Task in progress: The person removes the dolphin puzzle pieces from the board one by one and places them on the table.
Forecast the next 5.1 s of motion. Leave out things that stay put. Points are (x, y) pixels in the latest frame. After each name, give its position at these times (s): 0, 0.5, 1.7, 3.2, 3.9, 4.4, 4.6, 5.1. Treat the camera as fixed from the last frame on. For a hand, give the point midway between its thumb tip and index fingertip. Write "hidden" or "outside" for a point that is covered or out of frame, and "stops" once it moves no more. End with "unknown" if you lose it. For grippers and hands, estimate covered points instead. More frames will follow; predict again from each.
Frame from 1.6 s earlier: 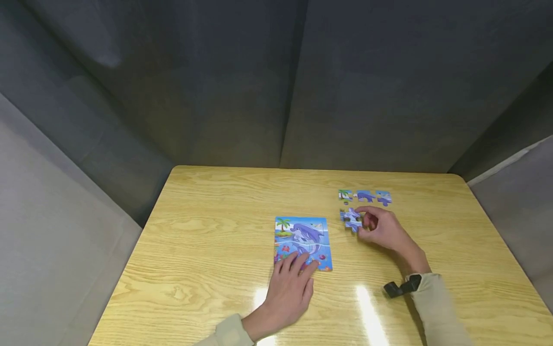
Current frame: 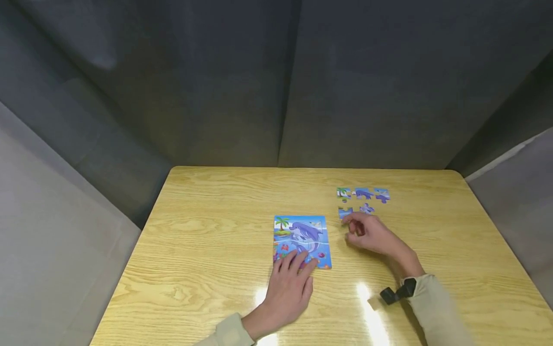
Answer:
blue water edge puzzle piece: (319, 239) (319, 239) (320, 240) (384, 213) stops
right hand: (351, 228) (331, 241) (324, 240) (393, 212) (395, 213) (395, 212) (396, 213) (386, 222)

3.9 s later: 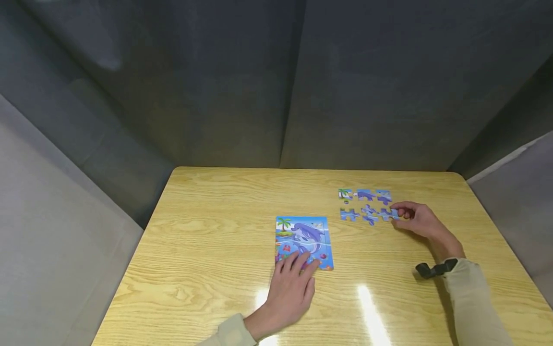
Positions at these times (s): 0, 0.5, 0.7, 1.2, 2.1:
left hand: (324, 267) (323, 267) (323, 266) (323, 264) (299, 239)
right hand: (397, 214) (397, 214) (398, 214) (388, 223) (324, 236)

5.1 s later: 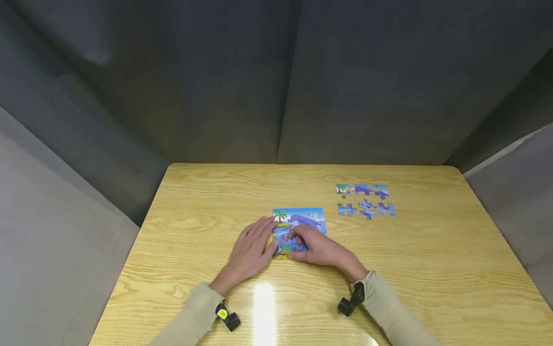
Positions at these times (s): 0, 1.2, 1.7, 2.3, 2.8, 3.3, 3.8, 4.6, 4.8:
corner puzzle piece with green coral: (285, 246) (293, 242) (325, 233) (346, 230) stops
right hand: (296, 246) (304, 242) (333, 236) (356, 232) (356, 232) (331, 238) (311, 246) stops

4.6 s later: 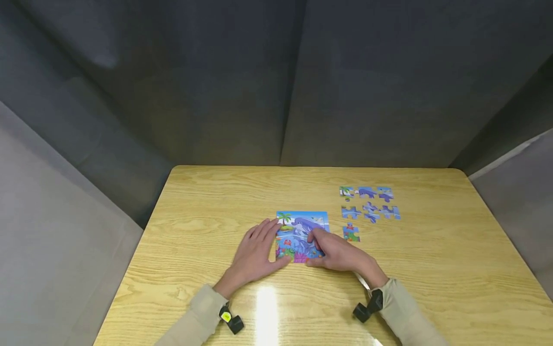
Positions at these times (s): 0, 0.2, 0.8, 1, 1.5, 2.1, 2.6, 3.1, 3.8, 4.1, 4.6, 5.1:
edge puzzle piece with pink coral: (302, 255) (302, 255) (302, 255) (302, 254) (302, 252) (306, 255) (333, 245) (368, 237) (374, 235) stops
right hand: (314, 250) (314, 250) (314, 250) (314, 250) (312, 250) (320, 254) (346, 245) (378, 239) (384, 236) (384, 235) (376, 235) (344, 245)

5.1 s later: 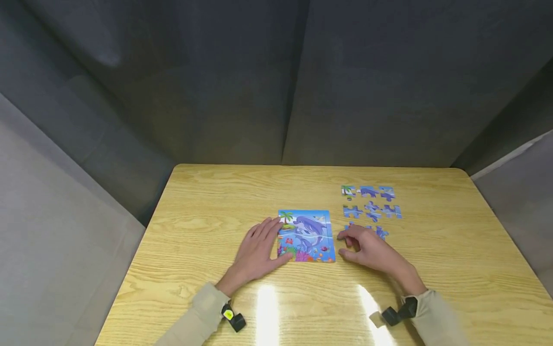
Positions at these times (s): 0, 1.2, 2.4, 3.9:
blue corner puzzle piece with red fish: (326, 252) (327, 250) (344, 246) (400, 231)
right hand: (345, 244) (328, 248) (356, 248) (409, 233)

